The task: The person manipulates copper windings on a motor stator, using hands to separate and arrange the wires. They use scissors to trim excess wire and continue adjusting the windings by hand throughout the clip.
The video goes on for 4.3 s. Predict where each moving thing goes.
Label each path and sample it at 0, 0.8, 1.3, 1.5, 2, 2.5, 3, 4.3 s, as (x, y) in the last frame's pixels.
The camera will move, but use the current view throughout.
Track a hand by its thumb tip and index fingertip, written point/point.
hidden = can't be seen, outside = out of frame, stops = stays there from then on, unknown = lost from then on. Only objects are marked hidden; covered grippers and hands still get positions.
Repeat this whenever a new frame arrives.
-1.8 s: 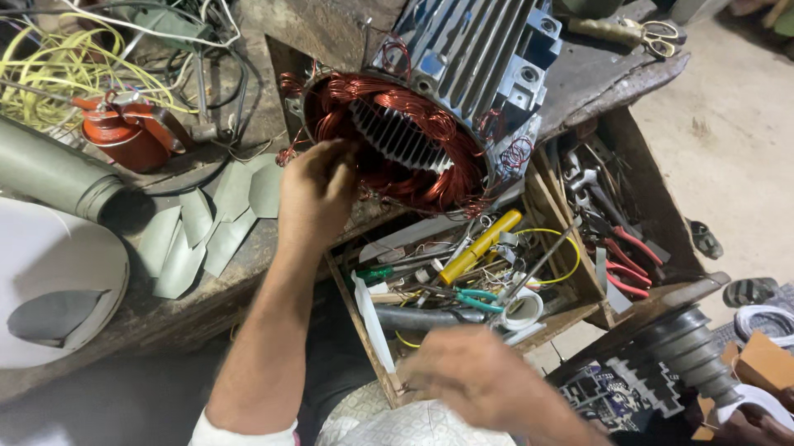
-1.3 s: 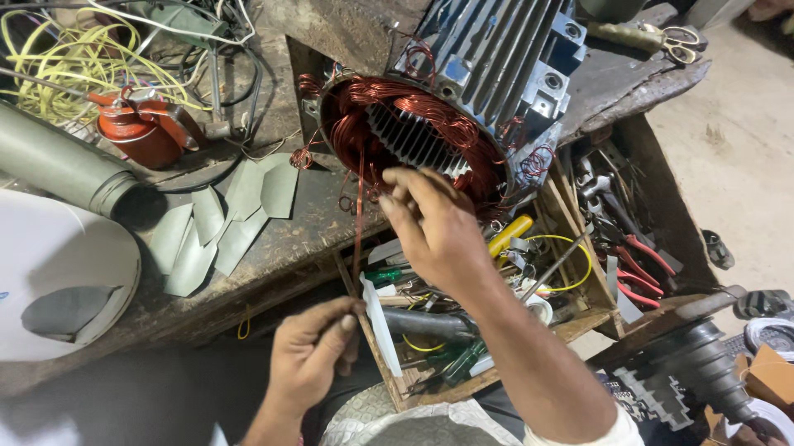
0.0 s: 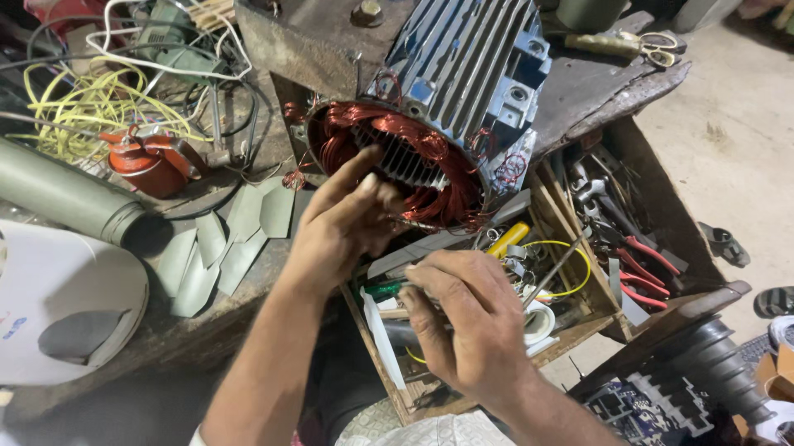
loose copper wire strands: (392, 235) (377, 233) (380, 196) (370, 191) (365, 236) (368, 192) (367, 192) (348, 221)
left hand: (366, 180)/(376, 153) (344, 171)/(360, 183) (369, 198)/(365, 190) (377, 211)/(365, 196) (423, 377)/(434, 365) (357, 158)/(371, 152) (349, 165)/(365, 155) (333, 306)/(346, 293)
right hand: (400, 292)/(408, 267) (396, 276)/(399, 256) (395, 210)/(392, 176) (370, 166)/(354, 168) (355, 153)/(358, 167) (394, 228)/(372, 205) (399, 232)/(392, 218) (368, 178)/(371, 188)

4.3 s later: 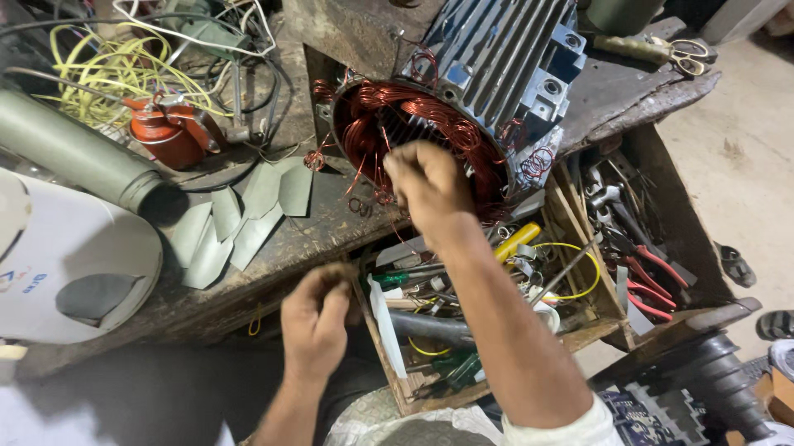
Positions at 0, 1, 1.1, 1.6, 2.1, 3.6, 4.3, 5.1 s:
loose copper wire strands: (363, 204) (355, 184) (357, 182) (368, 171) (370, 171) (384, 152) (388, 148) (394, 141)
left hand: (343, 288)/(356, 276) (348, 250)/(354, 241) (351, 243)/(353, 234) (349, 195)/(344, 179) (353, 160)/(351, 156) (368, 156)/(367, 139) (363, 167)/(363, 142) (380, 209)/(385, 150)
right hand: (387, 162)/(389, 173) (386, 244)/(363, 233) (382, 234)/(370, 227) (392, 187)/(395, 182) (387, 187)/(393, 183) (393, 164)/(391, 167) (394, 167)/(395, 175) (393, 145)/(401, 158)

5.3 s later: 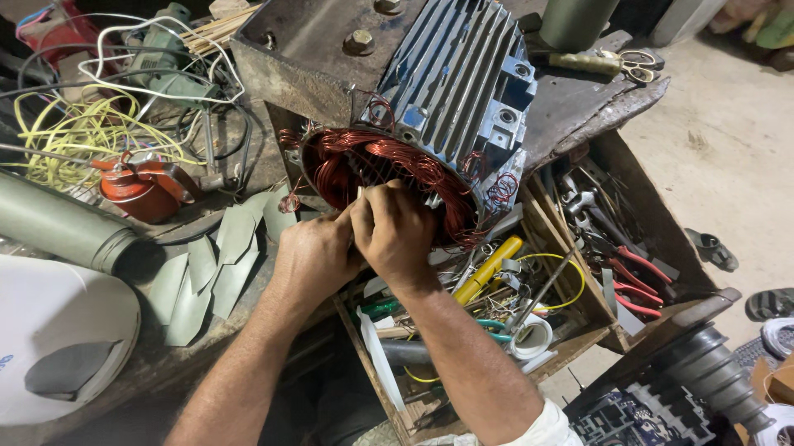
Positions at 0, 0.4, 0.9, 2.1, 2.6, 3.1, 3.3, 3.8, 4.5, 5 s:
loose copper wire strands: (359, 183) (357, 186) (368, 182) (374, 192) (361, 214) (357, 213) (361, 214) (369, 181) stops
left hand: (362, 250)/(357, 216) (362, 256)/(357, 220) (363, 254)/(364, 206) (370, 193)/(369, 190) (349, 205)/(355, 192) (334, 194)/(339, 192) (346, 198)/(344, 173) (367, 224)/(358, 176) (368, 233)/(357, 176) (367, 239)/(353, 178)
right hand: (357, 192)/(368, 200) (359, 194)/(364, 201) (370, 188)/(376, 196) (375, 217)/(377, 213) (373, 229)/(371, 226) (370, 229)/(370, 227) (376, 219)/(374, 221) (370, 187)/(373, 194) stops

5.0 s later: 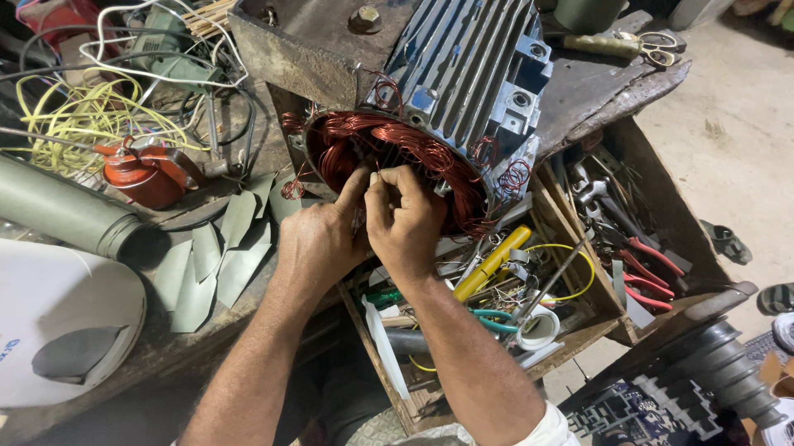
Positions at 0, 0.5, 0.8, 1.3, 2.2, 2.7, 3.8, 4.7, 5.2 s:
loose copper wire strands: (375, 168) (380, 170) (381, 169) (378, 164) (362, 174) (356, 175) (367, 165) stops
left hand: (373, 227)/(358, 164) (372, 220)/(352, 149) (379, 214)/(348, 146) (379, 207)/(358, 150) (373, 222)/(351, 152) (372, 227)/(350, 148) (371, 252)/(346, 181) (359, 204)/(321, 144) (352, 194)/(329, 153)
right hand: (374, 176)/(376, 184) (381, 181)/(384, 188) (383, 181)/(386, 186) (380, 175)/(383, 179) (363, 185)/(367, 188) (358, 182)/(360, 178) (380, 155)/(369, 136) (383, 160)/(381, 143) (381, 156)/(383, 139)

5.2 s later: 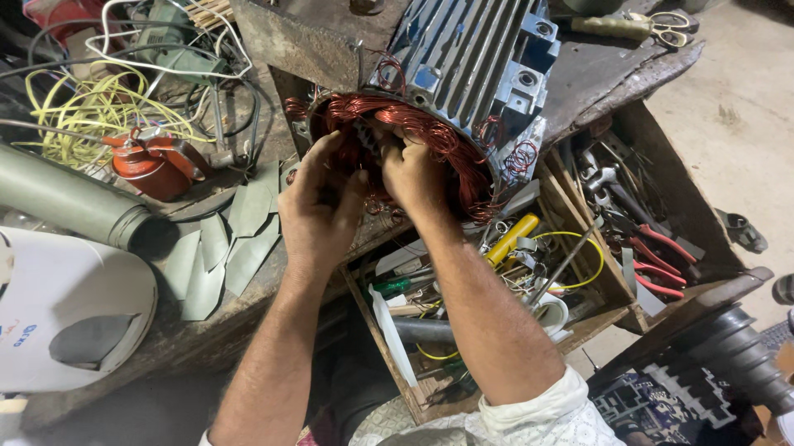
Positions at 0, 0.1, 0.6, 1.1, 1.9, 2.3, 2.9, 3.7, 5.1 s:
loose copper wire strands: (370, 151) (369, 150) (356, 148) (341, 137) (326, 166) (321, 161) (336, 141) (333, 141) (388, 225)
left hand: (358, 178)/(335, 136) (353, 173)/(334, 138) (345, 161)/(324, 146) (337, 140)/(329, 136) (299, 157)/(301, 156) (296, 161)/(302, 160) (323, 153)/(325, 149) (314, 155)/(317, 147) (397, 298)/(406, 286)
right hand: (387, 143)/(388, 125) (387, 150)/(390, 135) (383, 145)/(381, 128) (380, 143)/(378, 125) (374, 153)/(367, 141) (366, 166)/(355, 149) (374, 141)/(390, 131) (382, 149)/(388, 154) (370, 155)/(352, 155)

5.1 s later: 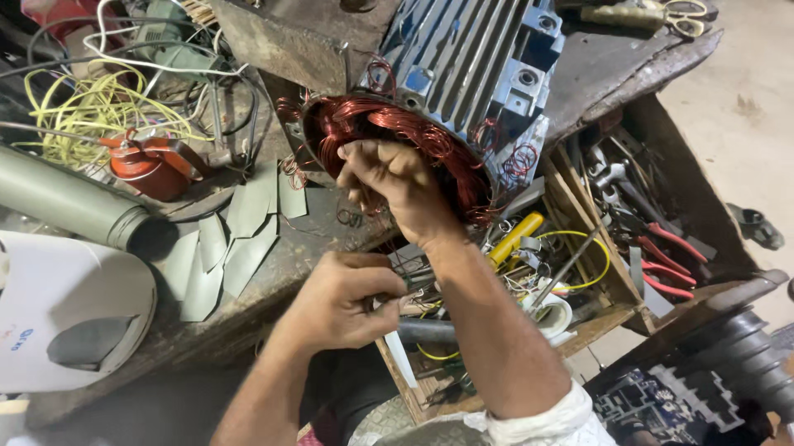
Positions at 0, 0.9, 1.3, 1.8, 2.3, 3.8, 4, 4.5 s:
loose copper wire strands: (382, 229) (324, 240) (323, 251) (345, 208) (340, 174) (344, 211) (351, 187) (342, 183)
left hand: (391, 305)/(399, 293) (315, 158)/(348, 155) (327, 156)/(347, 151) (330, 301)/(336, 286) (323, 179)/(326, 162) (338, 201)/(350, 182) (347, 206)/(351, 194) (337, 199)/(353, 186)
right hand: (364, 157)/(346, 157) (338, 287)/(324, 268) (300, 438)/(305, 431) (326, 205)/(335, 165) (370, 181)/(360, 182) (349, 229)/(355, 222) (363, 180)/(366, 172) (349, 185)/(335, 174)

